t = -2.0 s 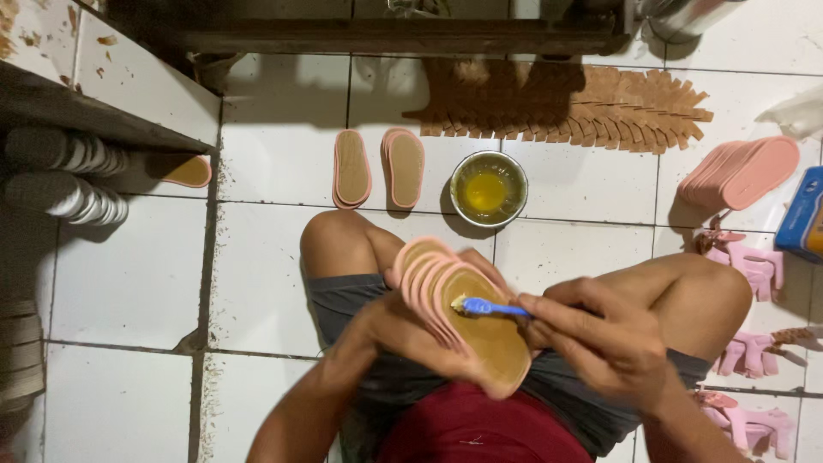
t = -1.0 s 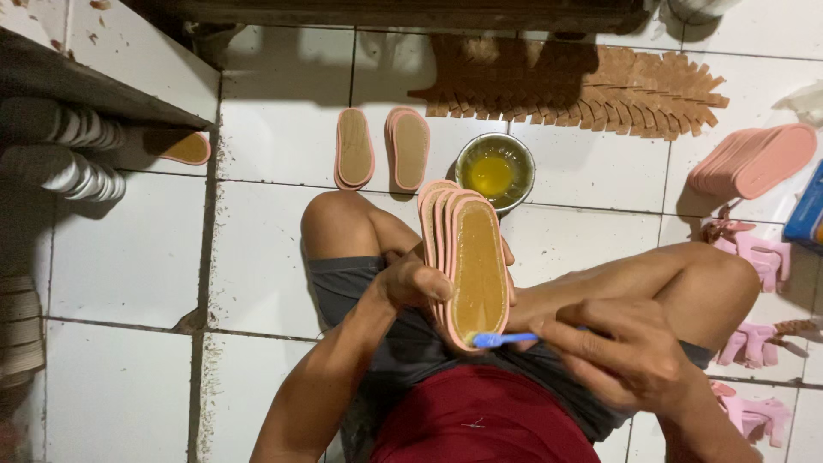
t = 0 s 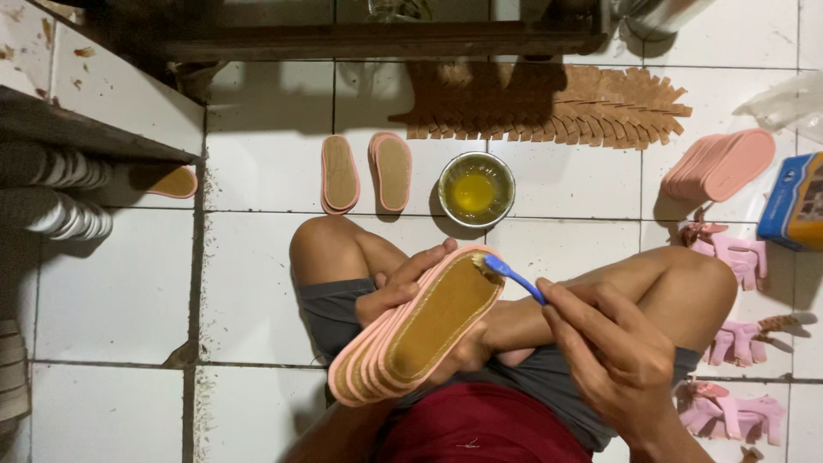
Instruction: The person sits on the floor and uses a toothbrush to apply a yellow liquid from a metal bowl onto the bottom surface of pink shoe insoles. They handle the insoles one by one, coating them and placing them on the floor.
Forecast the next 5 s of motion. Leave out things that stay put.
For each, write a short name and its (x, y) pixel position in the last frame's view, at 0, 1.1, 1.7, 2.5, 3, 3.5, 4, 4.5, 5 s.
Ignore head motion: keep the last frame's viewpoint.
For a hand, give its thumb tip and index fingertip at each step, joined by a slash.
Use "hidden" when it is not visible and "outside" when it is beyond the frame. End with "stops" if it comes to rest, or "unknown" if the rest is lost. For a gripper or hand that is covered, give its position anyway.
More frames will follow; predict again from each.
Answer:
blue toothbrush: (517, 278) (507, 284) (490, 329) (528, 258) (522, 216) (504, 214) (456, 226) (502, 194) (608, 234)
stack of pink-edged insoles: (411, 328) (414, 282) (420, 281) (372, 259) (163, 260) (309, 262) (437, 320) (383, 285) (437, 288)
pink-edged tan insole: (441, 316) (424, 292) (426, 288) (380, 254) (162, 241) stops
pink-edged tan insole: hidden hidden hidden hidden hidden (312, 260) (446, 318) (395, 285) (451, 288)
left hand: (476, 330)/(421, 279) (399, 316)/(452, 263) (405, 310)/(461, 267) (372, 275)/(389, 226) (168, 234)/(158, 232) (296, 249)/(309, 240) (409, 321)/(472, 288) (386, 315)/(414, 254) (417, 314)/(466, 262)
right hand: (554, 308)/(550, 274) (542, 309)/(528, 281) (523, 341)/(502, 316) (552, 280)/(538, 262) (541, 240)/(536, 233) (493, 241)/(492, 218) (470, 250)/(464, 228) (517, 208)/(513, 197) (643, 251)/(637, 235)

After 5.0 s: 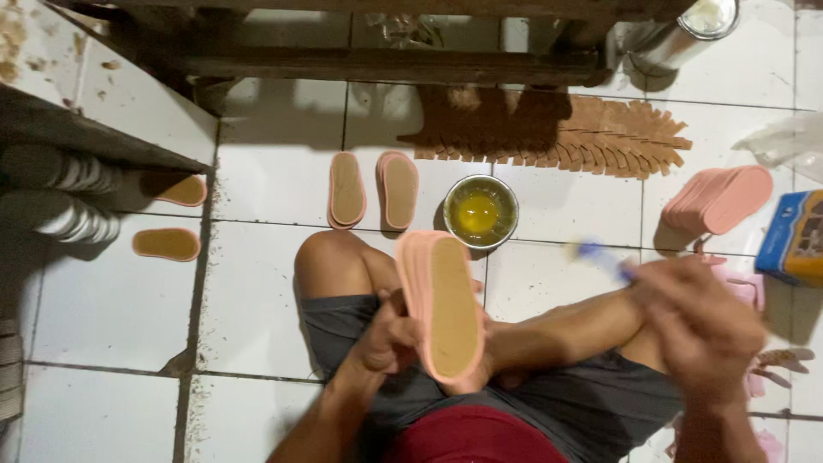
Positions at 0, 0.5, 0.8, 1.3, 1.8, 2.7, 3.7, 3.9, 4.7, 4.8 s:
blue toothbrush: (610, 262) (503, 349) (529, 305) (478, 322) (495, 313) (494, 375) (532, 316) (540, 321) (463, 361) (511, 329)
stack of pink-edged insoles: (440, 309) (465, 302) (474, 342) (450, 307) (450, 315) (452, 329) (434, 363) (437, 364) (435, 322) (417, 313)
pink-edged tan insole: (454, 309) (474, 311) (485, 351) (466, 304) (465, 311) (462, 339) (454, 358) (457, 362) (439, 316) (415, 306)
left hand: (420, 334)/(469, 283) (446, 329)/(500, 290) (443, 375)/(506, 333) (497, 309)/(446, 272) (496, 317)/(443, 287) (437, 369)/(485, 317) (483, 380)/(416, 314) (487, 377)/(423, 318) (482, 330)/(426, 279) (445, 317)/(405, 262)
right hand: (644, 281)/(637, 265) (544, 359)/(535, 334) (560, 317)/(551, 293) (519, 339)/(509, 314) (523, 342)/(522, 314) (537, 387)/(520, 358) (565, 349)/(565, 321) (572, 353)/(574, 325) (503, 380)/(493, 354) (536, 358)/(521, 334)

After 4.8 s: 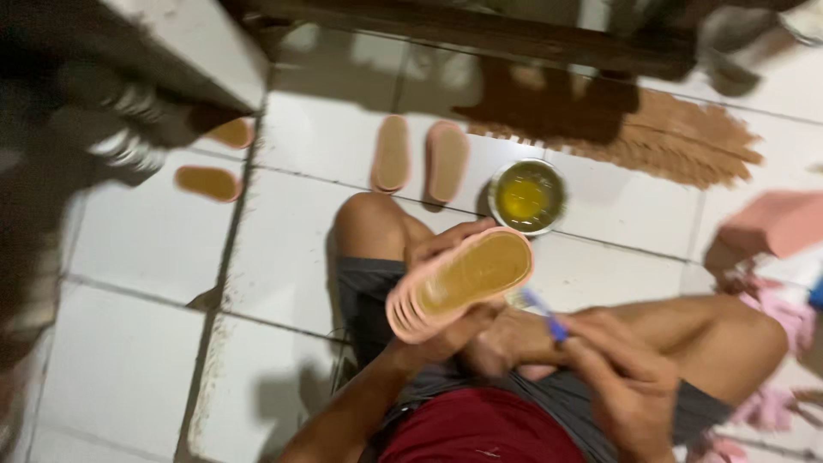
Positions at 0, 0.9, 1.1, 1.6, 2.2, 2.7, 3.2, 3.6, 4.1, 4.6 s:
blue toothbrush: (548, 318) (564, 229) (554, 235) (519, 216) (586, 221) (592, 308) (541, 370) (578, 318) (556, 306) (515, 346)
stack of pink-edged insoles: (457, 286) (181, 263) (285, 250) (477, 326) (417, 282) (515, 306) (523, 300) (509, 310) (517, 306) (525, 293)
pink-edged tan insole: (471, 274) (195, 235) stops
pink-edged tan insole: hidden hidden (290, 249) (482, 327) (425, 286) (525, 312) (530, 305) (526, 315) (530, 304) (540, 288)
left hand: (485, 295)/(452, 233) (193, 237)/(175, 251) (295, 238)/(281, 235) (445, 312)/(509, 294) (410, 321)/(452, 253) (487, 342)/(547, 287) (490, 336)/(550, 288) (515, 366)/(545, 282) (550, 329)/(512, 270) (569, 310)/(531, 260)
right hand: (570, 351)/(558, 324) (584, 259)/(579, 250) (547, 260)/(547, 238) (535, 243)/(523, 237) (600, 232)/(599, 227) (633, 322)/(635, 297) (585, 386)/(578, 360) (614, 339)/(622, 312) (584, 333)/(586, 304) (542, 365)/(552, 343)

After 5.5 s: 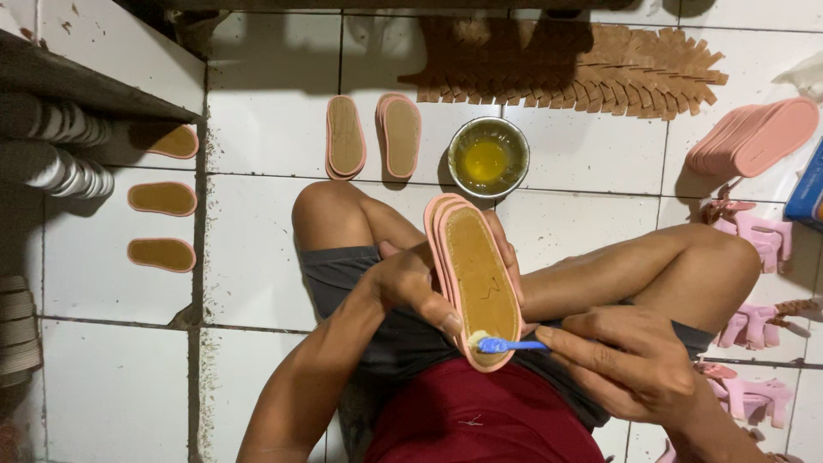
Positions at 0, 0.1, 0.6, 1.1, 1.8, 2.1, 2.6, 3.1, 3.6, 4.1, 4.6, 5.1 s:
blue toothbrush: (514, 345) (516, 352) (529, 293) (523, 275) (541, 299) (523, 268) (469, 267) (555, 242) (528, 200) (511, 185) (507, 185) (494, 206)
stack of pink-edged insoles: (472, 280) (472, 278) (455, 299) (465, 307) (445, 260) (418, 268) (429, 259) (412, 251) (302, 251) (161, 325) (205, 298) (468, 304)
pink-edged tan insole: (481, 287) (482, 284) (478, 290) (480, 300) (452, 254) (422, 269) (432, 262) (421, 249) (308, 214) (166, 298) (159, 307) (159, 307)
pink-edged tan insole: hidden hidden hidden hidden hidden hidden hidden hidden (304, 249) (165, 322) (206, 297) (471, 304)
left hand: (452, 331)/(502, 267) (455, 326)/(509, 282) (497, 337)/(439, 257) (507, 322)/(448, 278) (489, 288)/(443, 213) (392, 298)/(451, 235) (407, 287)/(462, 225) (413, 282)/(438, 209) (309, 239)/(312, 222) (170, 300)/(166, 308) (206, 269)/(210, 277) (440, 294)/(491, 274)
right hand: (564, 356)/(545, 325) (560, 364)/(549, 333) (574, 326)/(576, 296) (561, 314)/(561, 284) (573, 327)/(560, 301) (557, 296)/(546, 269) (513, 292)/(496, 261) (585, 271)/(569, 247) (555, 226)/(542, 214) (532, 205)/(525, 196) (516, 215)/(512, 198) (500, 228)/(493, 219)

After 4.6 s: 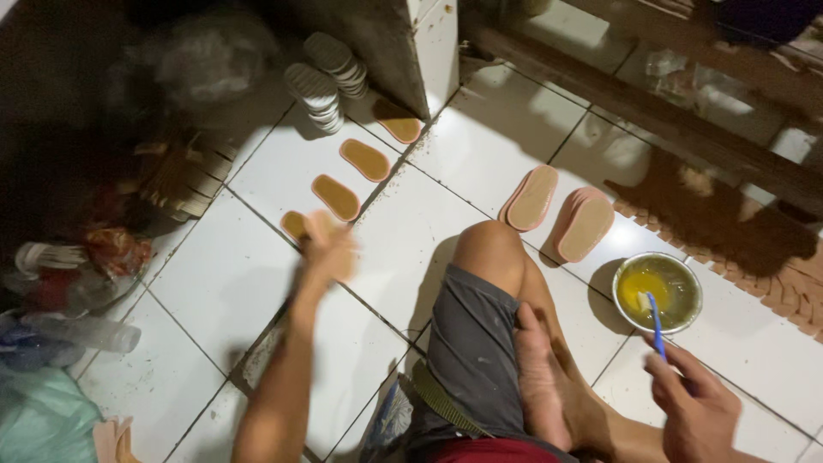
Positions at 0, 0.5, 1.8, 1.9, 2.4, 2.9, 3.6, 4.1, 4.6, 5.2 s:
blue toothbrush: (656, 324) (631, 334) (695, 414) (684, 419) (706, 436) (632, 419) (635, 434) (635, 452) (653, 440) (676, 428)
stack of pink-edged insoles: (331, 247) (587, 407) (654, 409) (657, 402) (639, 432) (653, 379) (657, 402) (624, 409) (631, 410) (639, 414)
pink-edged tan insole: (332, 247) (590, 409) (659, 415) (661, 409) (643, 440) (662, 380) (673, 403) (628, 419) (633, 419) (649, 413)
left hand: (350, 227)/(342, 233) (569, 381)/(619, 395) (623, 409)/(675, 413) (625, 403)/(674, 398) (603, 459)/(667, 428) (674, 415)/(666, 350) (667, 444)/(704, 376) (591, 441)/(663, 411) (591, 419)/(655, 419) (679, 458)/(687, 380)
right hand: (650, 356)/(652, 339) (628, 357)/(621, 345) (726, 452)/(746, 422) (717, 462)/(736, 433) outside/(756, 449) (666, 457)/(680, 432) outside/(681, 445) outside/(686, 460) outside/(697, 460) outside/(726, 456)

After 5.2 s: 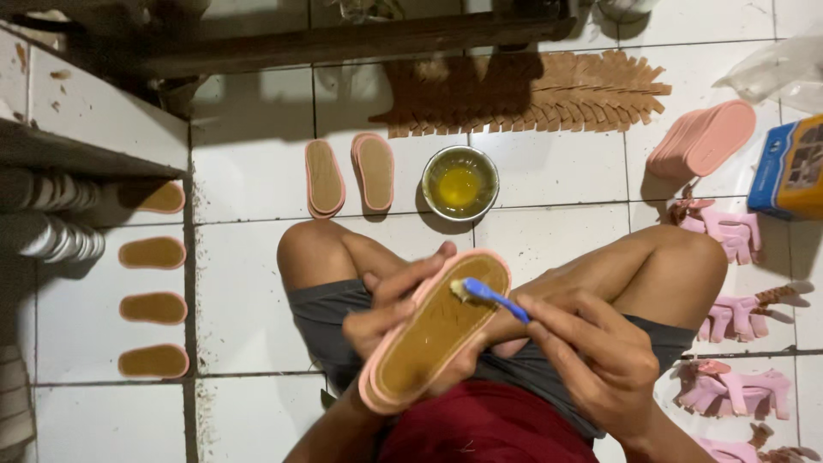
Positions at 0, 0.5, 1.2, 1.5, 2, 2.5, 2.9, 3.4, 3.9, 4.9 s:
blue toothbrush: (500, 298) (495, 292) (505, 275) (508, 323) (488, 274) (512, 347) (463, 333) (554, 297) (527, 221) (486, 188)
stack of pink-edged insoles: (433, 332) (446, 328) (453, 295) (445, 290) (443, 321) (429, 289) (431, 286) (419, 287) (326, 303) (161, 403)
pink-edged tan insole: (440, 325) (453, 322) (459, 290) (452, 284) (448, 324) (436, 292) (438, 288) (426, 287) (343, 267) hidden
left hand: (488, 337)/(442, 280) (485, 319)/(434, 291) (485, 302)/(432, 273) (482, 319)/(440, 252) (411, 356)/(486, 284) (403, 322)/(474, 255) (408, 315)/(472, 253) (395, 314)/(456, 246) (329, 301)/(333, 277) (153, 398)/(137, 386)
right hand: (541, 324)/(537, 294) (532, 326)/(528, 299) (540, 313)/(534, 282) (544, 344)/(531, 320) (532, 297)/(517, 265) (552, 356)/(532, 329) (507, 349)/(496, 327) (590, 316)/(581, 285) (556, 242)/(546, 237) (506, 200)/(500, 186)

